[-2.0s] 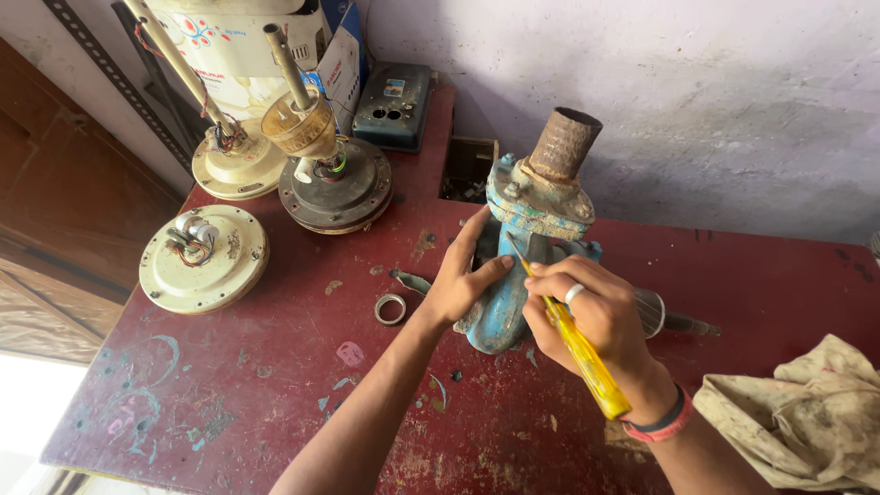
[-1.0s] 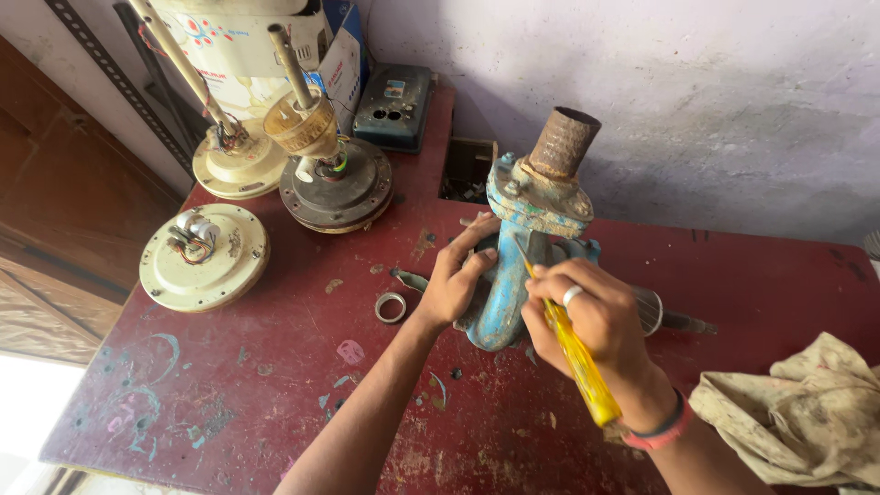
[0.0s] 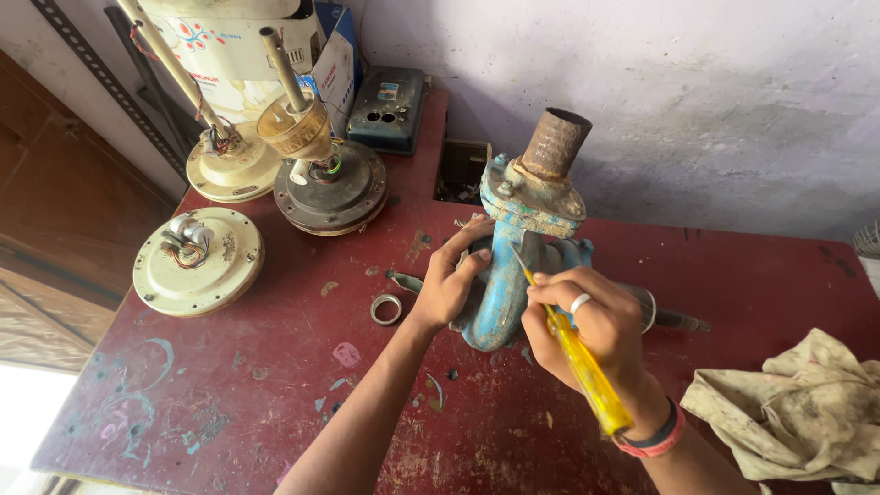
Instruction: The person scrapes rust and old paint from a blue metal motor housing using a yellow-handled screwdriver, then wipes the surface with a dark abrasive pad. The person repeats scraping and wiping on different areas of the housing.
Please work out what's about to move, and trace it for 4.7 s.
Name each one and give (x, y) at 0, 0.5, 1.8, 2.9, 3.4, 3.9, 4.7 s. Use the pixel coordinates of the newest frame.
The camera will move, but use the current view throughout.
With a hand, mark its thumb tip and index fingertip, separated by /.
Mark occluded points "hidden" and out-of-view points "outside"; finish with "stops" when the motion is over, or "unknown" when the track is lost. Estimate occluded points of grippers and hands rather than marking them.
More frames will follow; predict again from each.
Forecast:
yellow-handled screwdriver: (565, 334) (739, 217) (672, 177) (678, 251) (651, 292) (658, 275) (645, 280)
blue metal motor housing: (523, 246) (525, 257) (524, 252) (513, 277) stops
left hand: (483, 254)/(495, 226) (473, 242)/(484, 233) (499, 161)/(530, 138) (507, 184)/(530, 157) (514, 191)/(534, 156) (512, 191)/(534, 155) (517, 190)/(527, 159)
right hand: (528, 288)/(534, 282) (694, 216)/(708, 192) (625, 172)/(636, 174) (606, 233)/(604, 232) (584, 262)/(586, 260) (583, 252)/(588, 253) (572, 250)/(577, 254)

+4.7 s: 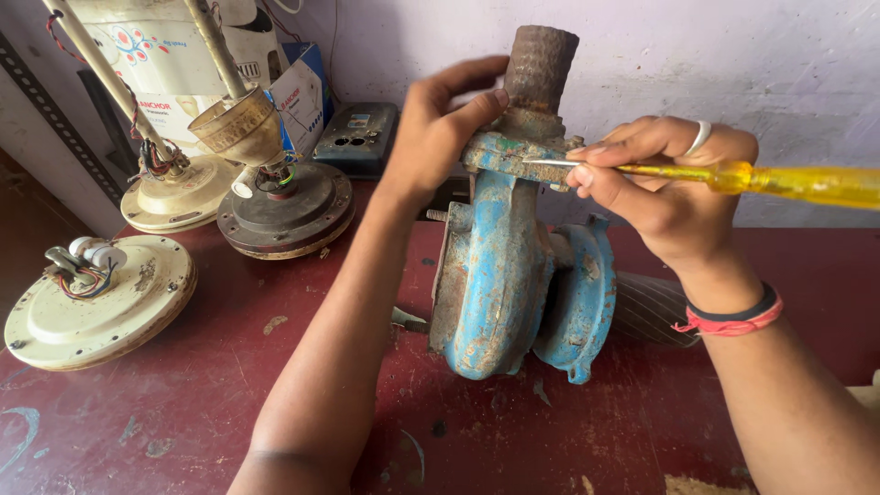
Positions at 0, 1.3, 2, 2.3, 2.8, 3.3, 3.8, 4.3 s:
yellow-handled screwdriver: (719, 176) (669, 223) (647, 226) (671, 218) (656, 214) (657, 220) (680, 228) (656, 241)
left hand: (505, 96)/(513, 66) (482, 153)/(481, 128) (479, 150)/(477, 130) (476, 148)/(475, 128) (480, 143)/(474, 128) (485, 147)/(479, 134) (486, 151)/(485, 132) (496, 170)/(502, 140)
right hand: (594, 164)/(604, 168) (544, 176)/(558, 184) (544, 178)/(557, 178) (561, 169)/(573, 175) (552, 169)/(562, 174) (553, 169)/(565, 174) (557, 170)/(571, 179) (555, 176)/(568, 185)

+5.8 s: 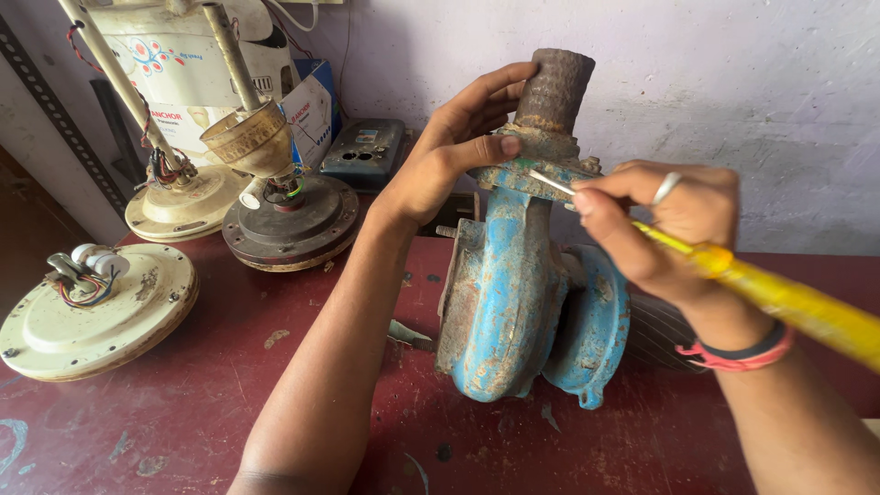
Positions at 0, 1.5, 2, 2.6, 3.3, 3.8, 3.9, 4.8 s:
yellow-handled screwdriver: (708, 260) (690, 246) (684, 248) (663, 254) (656, 262) (696, 256) (659, 261) (691, 249)
left hand: (516, 153)/(531, 67) (492, 173)/(519, 153) (497, 165)/(518, 153) (495, 167)/(519, 156) (496, 168)/(520, 155) (477, 168)/(522, 155) (478, 169)/(521, 153) (472, 156)/(522, 154)
right hand: (572, 192)/(572, 197) (573, 174)/(584, 191) (567, 182)/(584, 203) (567, 178)/(590, 202) (562, 188)/(583, 206) (561, 184)/(581, 205) (558, 184)/(575, 198) (556, 183)/(571, 197)

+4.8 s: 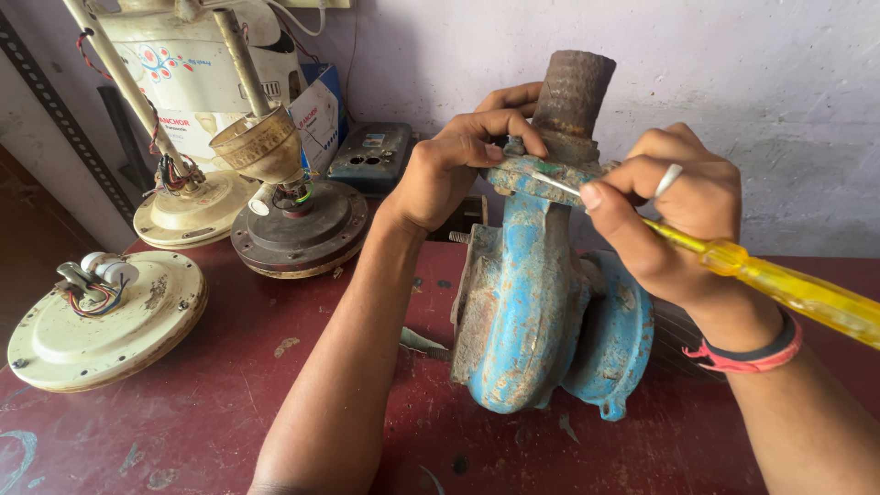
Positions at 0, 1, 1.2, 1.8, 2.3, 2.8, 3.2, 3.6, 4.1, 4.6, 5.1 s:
yellow-handled screwdriver: (720, 257) (707, 258) (737, 264) (750, 247) (705, 274) (709, 260) (721, 262) (728, 257) (698, 247) (741, 247) (695, 255)
left hand: (489, 160)/(539, 158) (496, 160)/(546, 158) (494, 160)/(547, 159) (496, 160)/(551, 152) (507, 184)/(563, 123) (518, 210)/(550, 166) stops
right hand: (576, 188)/(591, 202) (580, 192)/(591, 203) (594, 193)/(603, 201) (587, 195)/(594, 193) (586, 185)/(595, 188) (587, 199)/(599, 209) (577, 186)/(590, 199) (590, 184)/(605, 202) (580, 179)/(590, 193) (589, 178)/(603, 198) (572, 183)/(589, 200)

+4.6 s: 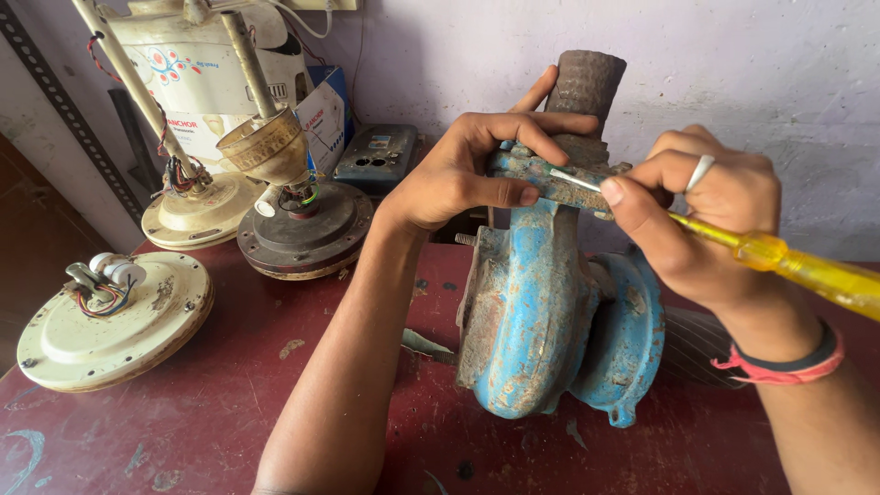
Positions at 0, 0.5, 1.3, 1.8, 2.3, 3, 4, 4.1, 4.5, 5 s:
yellow-handled screwdriver: (753, 250) (705, 258) (699, 259) (708, 262) (762, 246) (735, 258) (750, 254) (724, 262) (711, 245) (682, 251)
blue metal motor housing: (547, 268) (540, 271) (532, 278) (538, 276) (537, 278) (539, 276) stops
right hand: (596, 179)/(610, 200) (578, 184)/(595, 202) (569, 195)/(581, 208) (575, 196)/(589, 207) (624, 184)/(632, 202) (596, 188)/(606, 205) (578, 192)/(592, 205) (577, 192)/(586, 197) (564, 198)/(570, 189) (558, 197)/(569, 193)

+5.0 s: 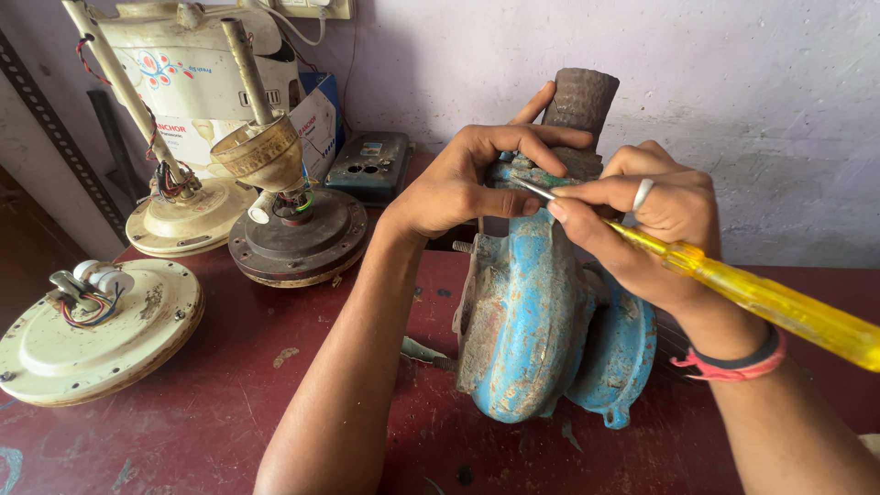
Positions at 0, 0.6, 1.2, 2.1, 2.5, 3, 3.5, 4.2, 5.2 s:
yellow-handled screwdriver: (683, 257) (707, 264) (726, 267) (732, 254) (712, 253) (736, 263) (680, 274) (675, 272) (709, 279)
left hand: (539, 219)/(560, 181) (540, 219)/(561, 180) (537, 211)/(557, 180) (483, 127)/(496, 125) (505, 144)/(510, 138) (530, 159)/(512, 147) (528, 163)/(509, 150) stops
right hand: (564, 205)/(574, 202) (587, 196)/(600, 209) (584, 202)/(595, 215) (606, 186)/(613, 206) (590, 187)/(603, 207) (590, 200)/(602, 217) (572, 202)/(586, 214) (560, 201)/(569, 210) (578, 201)/(598, 223)

